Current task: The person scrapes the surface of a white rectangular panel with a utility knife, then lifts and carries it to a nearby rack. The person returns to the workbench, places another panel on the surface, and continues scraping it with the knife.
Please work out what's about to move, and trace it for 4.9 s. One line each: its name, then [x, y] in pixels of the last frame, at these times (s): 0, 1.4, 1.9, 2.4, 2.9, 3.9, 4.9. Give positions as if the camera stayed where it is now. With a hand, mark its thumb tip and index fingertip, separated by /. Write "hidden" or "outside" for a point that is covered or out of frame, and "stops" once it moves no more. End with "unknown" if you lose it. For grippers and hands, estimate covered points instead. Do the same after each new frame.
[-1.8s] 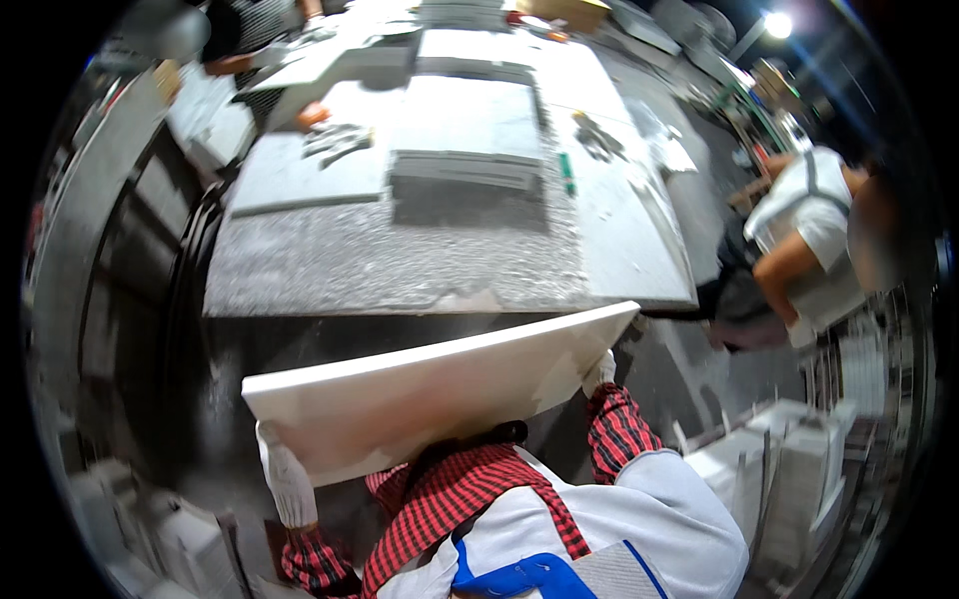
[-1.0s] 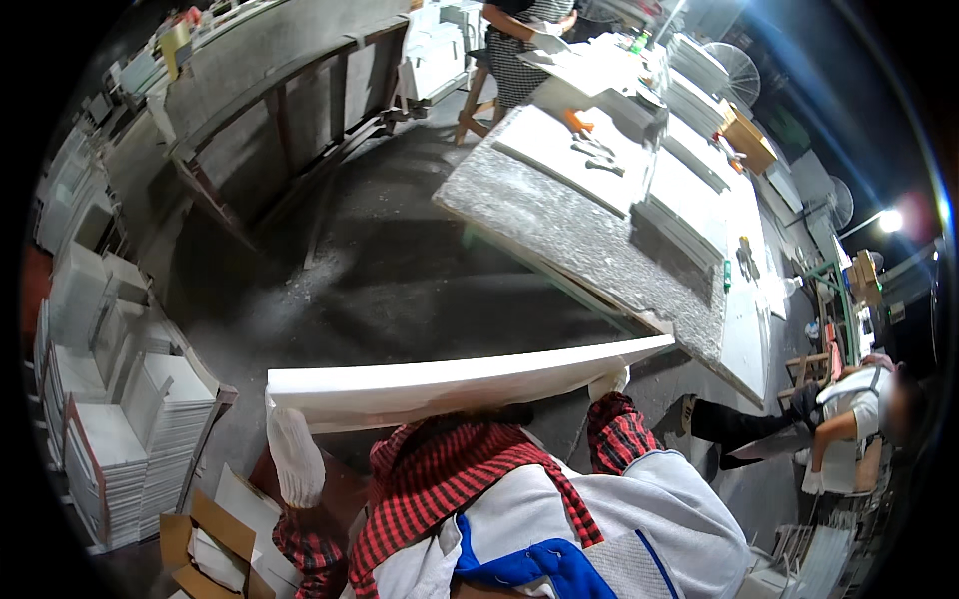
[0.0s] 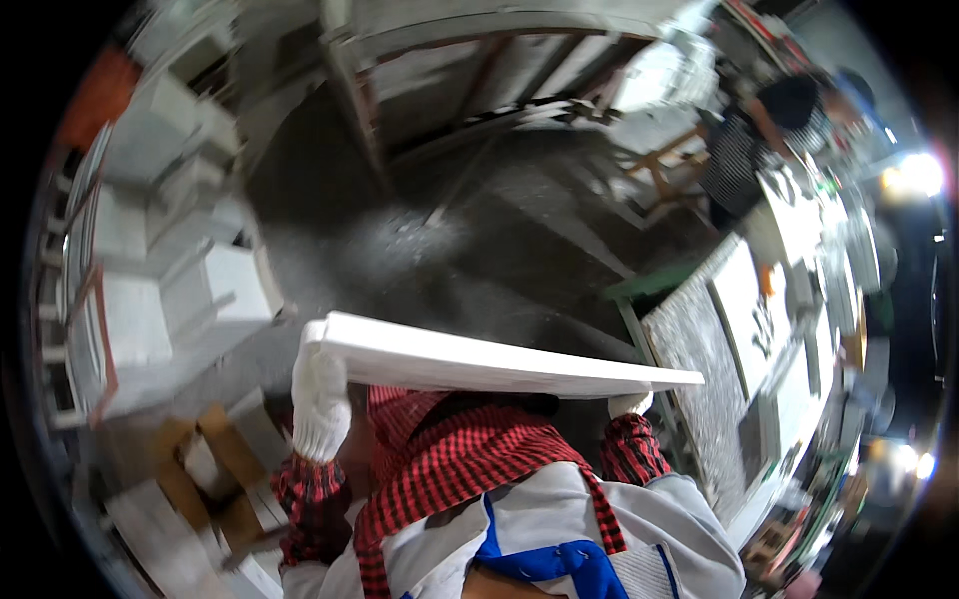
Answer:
white rectangular panel: [494, 367] [286, 104] [276, 64] [253, 44] [257, 22] outside outside
white rectangular panel: [494, 346] [289, 98] [283, 57] [258, 40] [261, 19] outside outside
left hand: [335, 360]/[329, 335] [183, 43]/[194, 53] [206, 15]/[210, 20] outside/[204, 6] outside outside outside
right hand: [621, 375]/[623, 374] [424, 161]/[433, 168] [395, 112]/[408, 116] [368, 81]/[374, 86] [328, 66]/[337, 70] [306, 17]/[315, 20] outside

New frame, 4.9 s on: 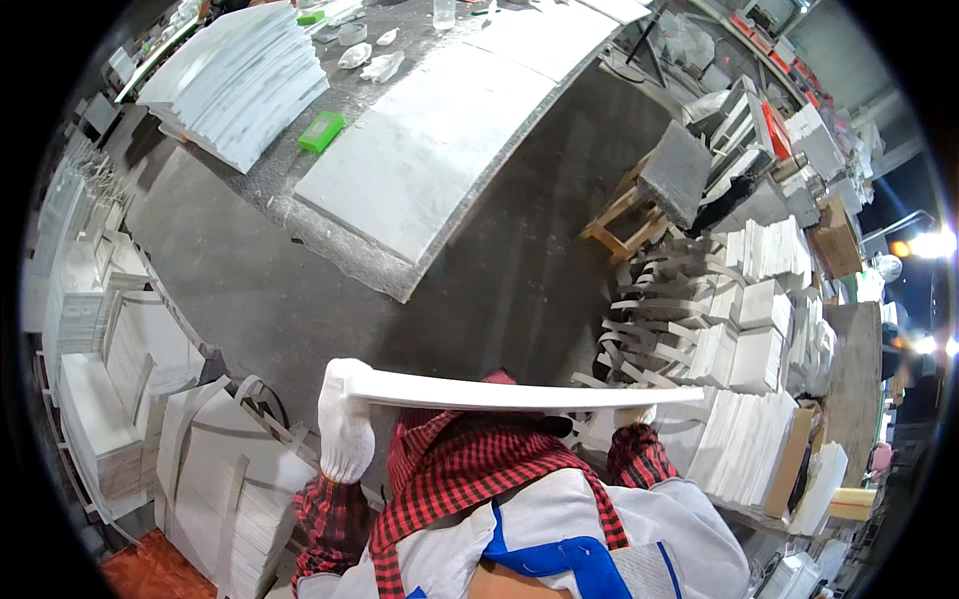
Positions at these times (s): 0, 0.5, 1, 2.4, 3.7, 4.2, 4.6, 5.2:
white rectangular panel: [509, 395] [477, 298] [466, 184] [476, 178] [440, 146] [448, 148] [450, 154] [440, 158]
white rectangular panel: [509, 388] [464, 262] hidden hidden hidden hidden [483, 68] [483, 68]
left hand: [348, 388]/[362, 376] [329, 377]/[315, 369] [311, 290]/[311, 312] [351, 312]/[344, 328] [338, 325]/[339, 329] [344, 310]/[337, 319] [334, 296]/[338, 307] [309, 298]/[320, 313]
right hand: [622, 387]/[623, 387] [612, 225]/[600, 224] [574, 102]/[565, 130] [555, 102]/[562, 110] [546, 99]/[551, 110] [530, 96]/[540, 93] [543, 108]/[555, 108] [539, 112]/[545, 105]

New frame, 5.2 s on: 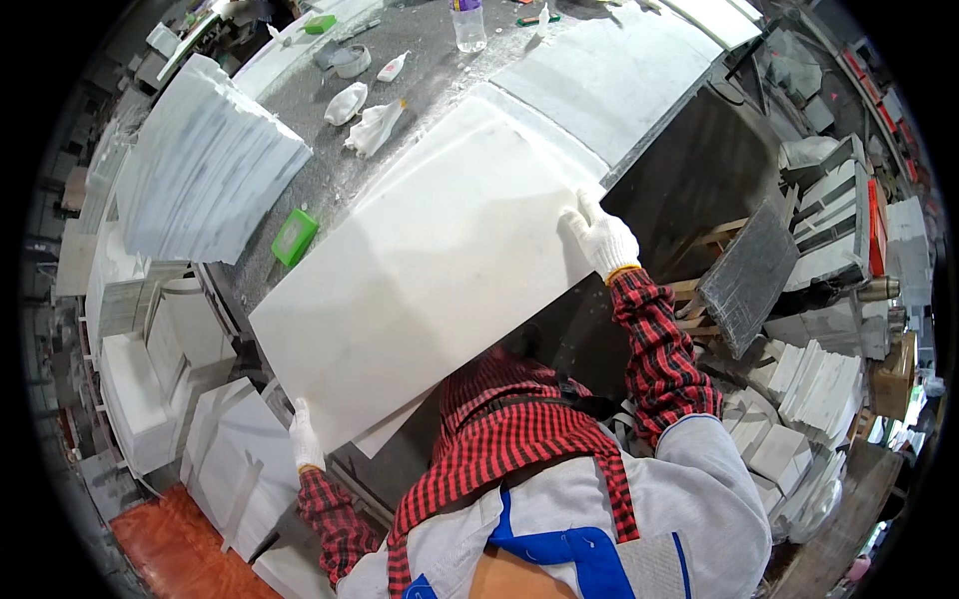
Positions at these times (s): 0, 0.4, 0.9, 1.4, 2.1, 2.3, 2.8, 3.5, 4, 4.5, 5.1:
white rectangular panel: [427, 270] [422, 269] [508, 256] [586, 168] [639, 97] [637, 98] [624, 113] [615, 114] [624, 111] [642, 89] [639, 92]
crumpled white rag: hidden hidden outside outside outside outside outside outside outside outside [666, 15]
left hand: [296, 399]/[312, 398] [283, 399]/[301, 395] [334, 437]/[347, 426] [413, 294]/[417, 303] [563, 157]/[568, 174] [585, 147]/[581, 168] [604, 147]/[575, 171] [619, 149]/[582, 168] [622, 173]/[587, 204] [626, 174]/[592, 203] [632, 170]/[595, 197]
right hand: [567, 212]/[583, 191] [565, 200]/[575, 204] [657, 183]/[646, 190] [706, 120]/[698, 132] [717, 57]/[712, 66] [711, 47]/[706, 55] [706, 48]/[703, 49] [706, 59]/[703, 49] [707, 53]/[705, 47] outside [672, 21]/[665, 9]

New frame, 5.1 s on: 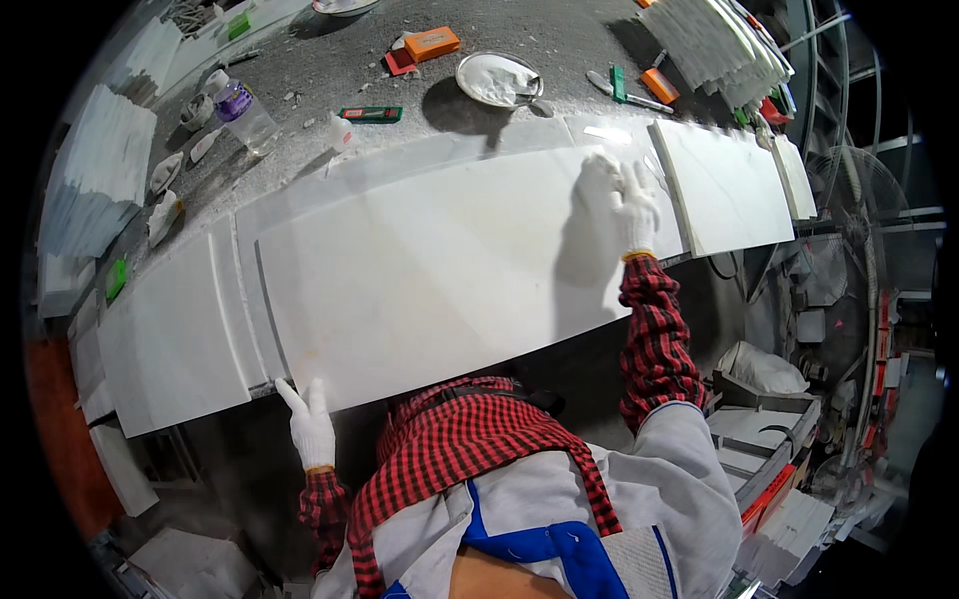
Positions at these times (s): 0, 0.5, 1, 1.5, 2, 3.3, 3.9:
white rectangular panel: [442, 277] [423, 275] [448, 257] stops
crumpled white rag: [604, 172] [570, 156] [237, 270] [497, 192] [589, 193] [627, 230] [259, 362]
left hand: [312, 383]/[279, 381] [308, 389]/[282, 377] [312, 420]/[295, 408] [316, 404]/[304, 395] [373, 405]/[383, 395] [501, 393]/[487, 372] [407, 439]/[399, 427]
right hand: [616, 184]/[622, 160] [565, 170]/[574, 139] [257, 290]/[243, 272] [501, 223]/[496, 176] [594, 213]/[596, 181] [629, 252]/[639, 225] [294, 378]/[278, 365]

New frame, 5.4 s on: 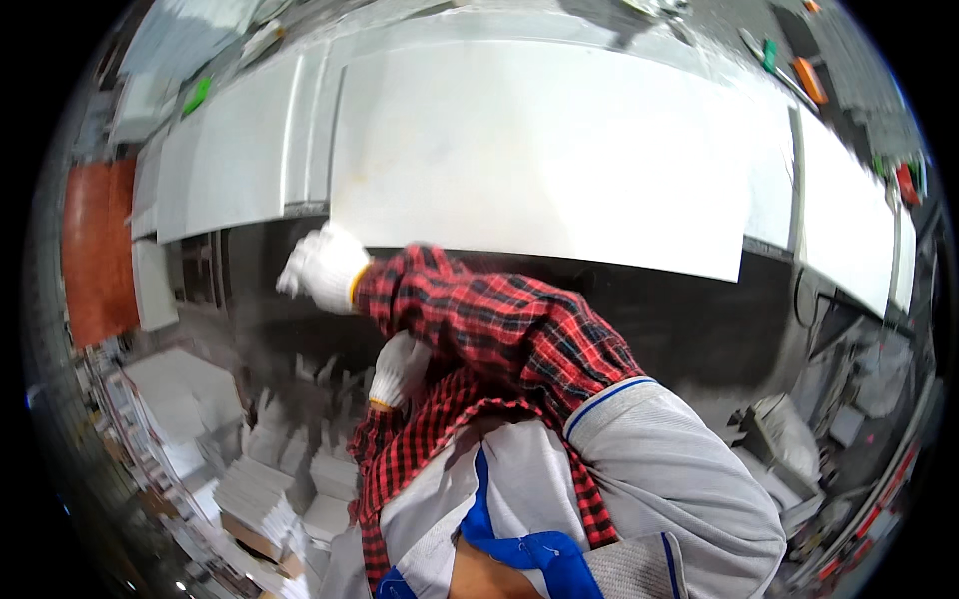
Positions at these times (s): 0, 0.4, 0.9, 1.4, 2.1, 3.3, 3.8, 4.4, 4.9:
crumpled white rag: [295, 270] [529, 169] [620, 209] [304, 241] [524, 147] hidden [742, 31] stops
left hand: [431, 353]/[426, 338] [498, 314]/[501, 297] [517, 326]/[516, 298] [411, 324]/[418, 314] [524, 292]/[515, 265] [694, 279]/[704, 222] [350, 220]/[319, 203] [317, 223]/[345, 207] [312, 191]/[289, 192]
right hand: [314, 277]/[301, 271] [569, 225]/[563, 205] [631, 260]/[642, 224] [320, 272]/[317, 250] [565, 184]/[542, 150] [743, 285]/[758, 272] [722, 259]/[740, 252] [743, 247]/[757, 252] [781, 192]/[790, 181]

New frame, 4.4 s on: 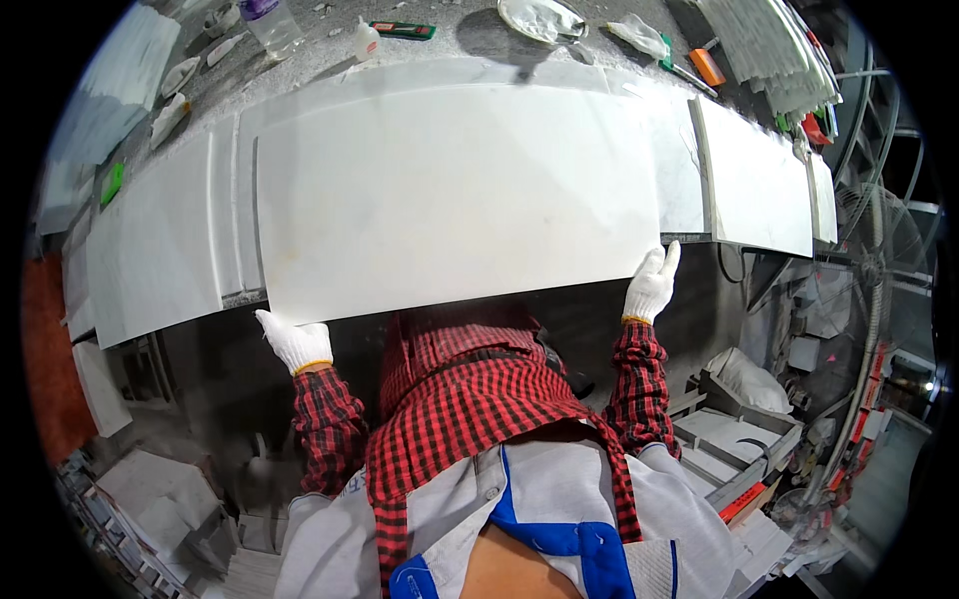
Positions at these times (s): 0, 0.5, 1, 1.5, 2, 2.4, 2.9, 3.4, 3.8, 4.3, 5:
utility knife blade: [566, 39] [566, 39] [570, 37] [582, 26] [571, 33] [571, 41] [623, 121] [611, 235] [596, 245] [595, 246] [604, 225]
left hand: [256, 306]/[278, 284] [248, 278]/[224, 281] [321, 161]/[293, 140] [321, 161]/[297, 140] [321, 159]/[297, 140] [319, 159]/[296, 140] [315, 156]/[292, 138] [309, 152]/[288, 135] stops
right hand: [659, 246]/[674, 244] [688, 189]/[696, 175] [571, 51]/[578, 34] [606, 28]/[592, 32] [593, 41]/[586, 39] [585, 44]/[579, 42] [647, 131]/[636, 128] [635, 243]/[624, 236] [615, 264]/[610, 249] [614, 265]/[610, 250] [625, 239]/[615, 231]

